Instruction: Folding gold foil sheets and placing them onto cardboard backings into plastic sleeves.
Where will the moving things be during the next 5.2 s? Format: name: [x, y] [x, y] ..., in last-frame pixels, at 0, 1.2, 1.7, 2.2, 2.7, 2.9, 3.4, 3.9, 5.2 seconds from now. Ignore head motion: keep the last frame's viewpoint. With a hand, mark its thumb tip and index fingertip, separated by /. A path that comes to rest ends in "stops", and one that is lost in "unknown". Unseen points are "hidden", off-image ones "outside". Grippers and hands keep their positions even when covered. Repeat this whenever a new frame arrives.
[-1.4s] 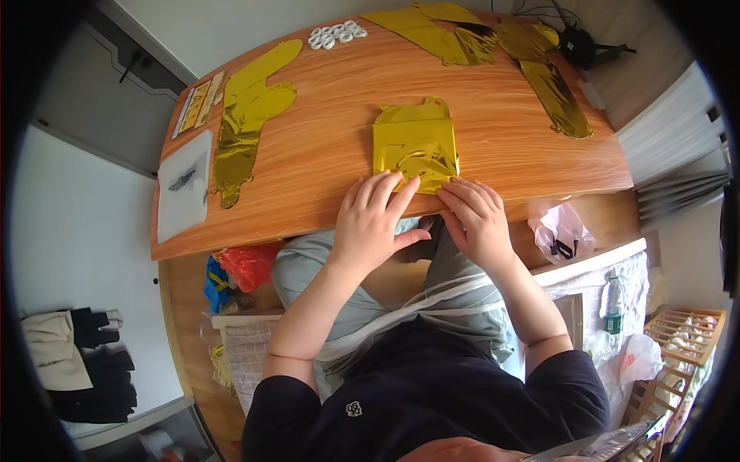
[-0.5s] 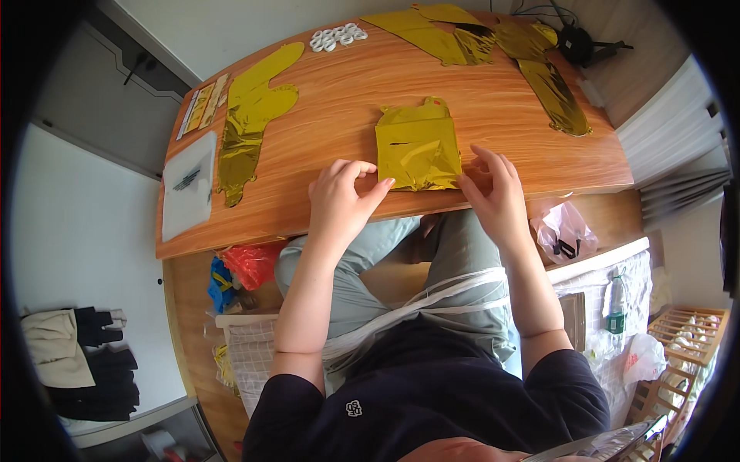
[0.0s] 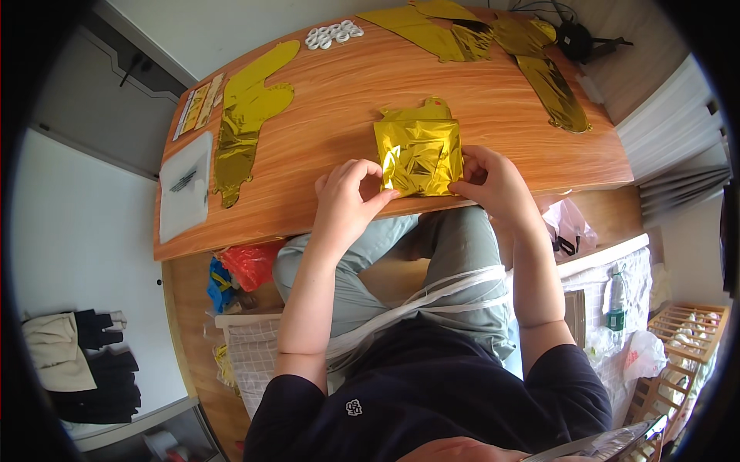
folded gold foil sheet: [419, 151] [422, 156] [418, 182] [419, 182] [420, 182] [421, 182] [422, 183] [422, 184] [417, 157]
left hand: [394, 193]/[377, 178] [403, 172]/[405, 156] [393, 226]/[416, 209] [395, 222]/[416, 204] [399, 223]/[420, 200] [397, 224]/[420, 201] [389, 217]/[404, 193] [391, 218]/[407, 194] [400, 194]/[393, 186]
right hand: [454, 186]/[458, 153] [457, 184]/[461, 165] [456, 218]/[452, 207] [449, 221]/[435, 203] [446, 224]/[433, 204] [446, 219]/[437, 203] [446, 219]/[439, 204] [443, 221]/[437, 204] [440, 181]/[445, 155]

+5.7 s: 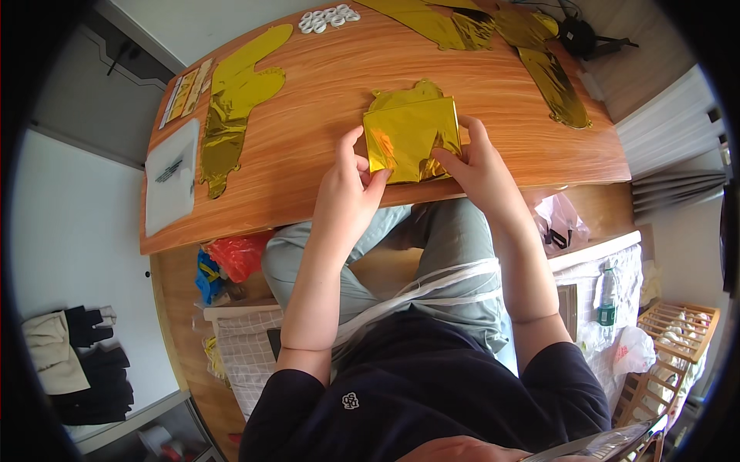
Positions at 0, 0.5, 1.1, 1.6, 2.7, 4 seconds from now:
left hand: [386, 172]/[362, 133] [390, 172]/[371, 142] [434, 216]/[425, 171] [436, 222]/[436, 175] [381, 225]/[386, 198] [375, 194]/[381, 124]
right hand: [436, 154]/[450, 126] [444, 156]/[466, 110] [463, 163]/[469, 127] [457, 205]/[453, 181] [392, 170]/[390, 129] [388, 167]/[394, 123]

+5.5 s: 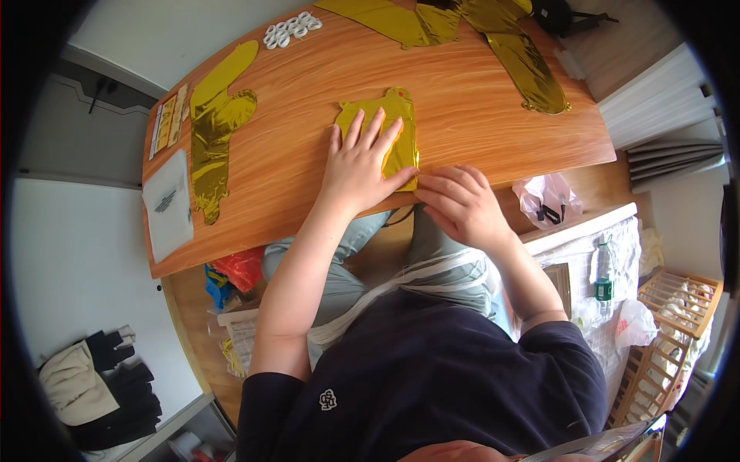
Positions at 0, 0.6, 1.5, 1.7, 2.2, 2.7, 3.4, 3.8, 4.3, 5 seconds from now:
folded gold foil sheet: [379, 142] [380, 142] [382, 139] [378, 142] [375, 141] [377, 141] [377, 195] [373, 209] [365, 177] [373, 178]
left hand: [410, 170]/[398, 118] [416, 179]/[398, 121] [422, 190]/[402, 117] [401, 152]/[367, 94] [344, 186]/[346, 123] [343, 195]/[355, 134] [348, 227]/[370, 192] [351, 236]/[346, 203] [358, 163]/[347, 113] unknown
right hand: [432, 210]/[419, 191] [434, 191]/[424, 166] [422, 177]/[410, 115] [420, 183]/[407, 112] [419, 186]/[411, 117] [419, 188]/[412, 123] [430, 225]/[404, 174] [430, 211]/[420, 184] [397, 166]/[397, 129] [384, 135]/[380, 107]

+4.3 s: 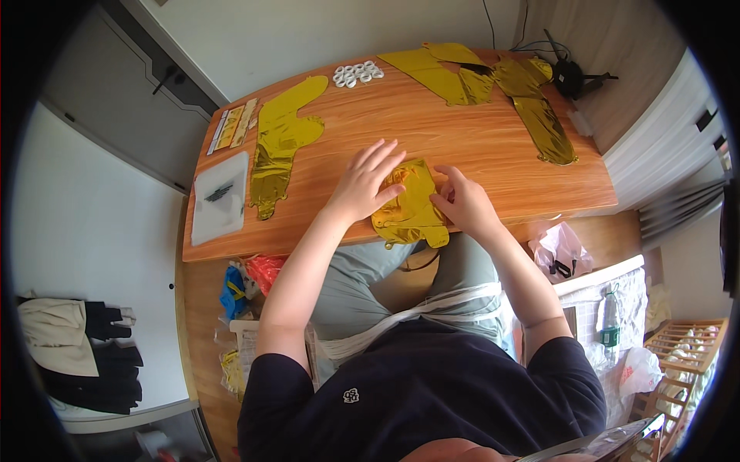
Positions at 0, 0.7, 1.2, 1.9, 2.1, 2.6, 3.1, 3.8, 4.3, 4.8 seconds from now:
right hand: [436, 199]/[440, 170] [428, 173]/[427, 151] [439, 183]/[428, 173] [432, 180]/[424, 173] [431, 178]/[423, 169] [435, 183]/[424, 173] [432, 184]/[419, 176] [436, 184]/[425, 177] [436, 185]/[424, 180] [441, 192]/[427, 183]

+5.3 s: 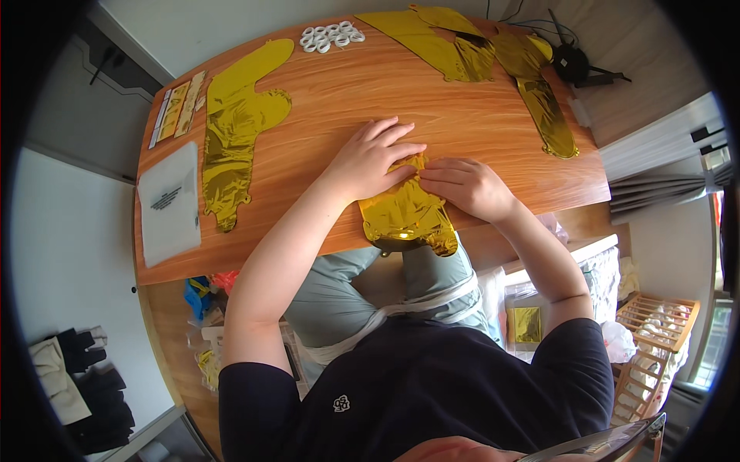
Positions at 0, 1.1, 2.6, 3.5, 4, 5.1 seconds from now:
left hand: [410, 170]/[421, 147] [409, 170]/[413, 138] [414, 173]/[413, 136] [414, 169]/[422, 150] [412, 176]/[423, 151] [414, 197]/[424, 143]
right hand: [441, 192]/[429, 181] [435, 176]/[423, 162] [439, 174]/[428, 162] [443, 181]/[430, 169] [442, 189]/[430, 178] [443, 203]/[430, 195]

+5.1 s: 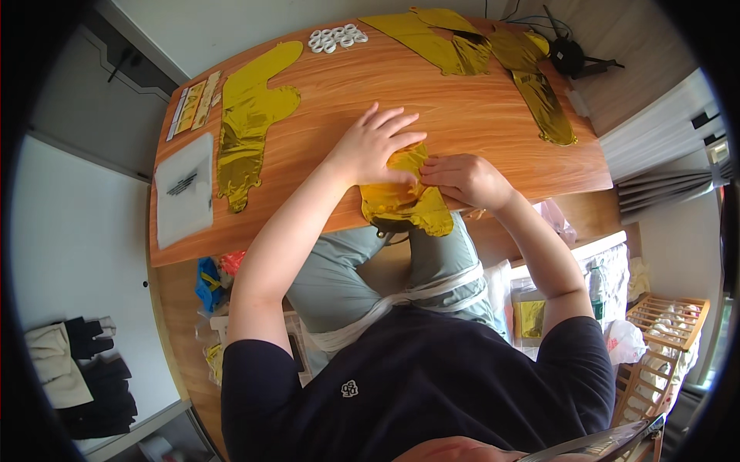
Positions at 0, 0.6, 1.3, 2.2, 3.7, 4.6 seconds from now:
folded gold foil sheet: [402, 191] [399, 186] [397, 187] [395, 182] [394, 176] [397, 174]
left hand: [415, 182]/[423, 132] [399, 201]/[410, 155] [394, 189]/[411, 156] [368, 139]/[374, 105] [381, 227]/[371, 218] [393, 202]/[391, 168]
right hand: [442, 188]/[429, 179] [434, 184]/[423, 177] [441, 197]/[427, 181] [437, 190]/[427, 174] [408, 175]/[426, 168] [427, 170]/[425, 160]

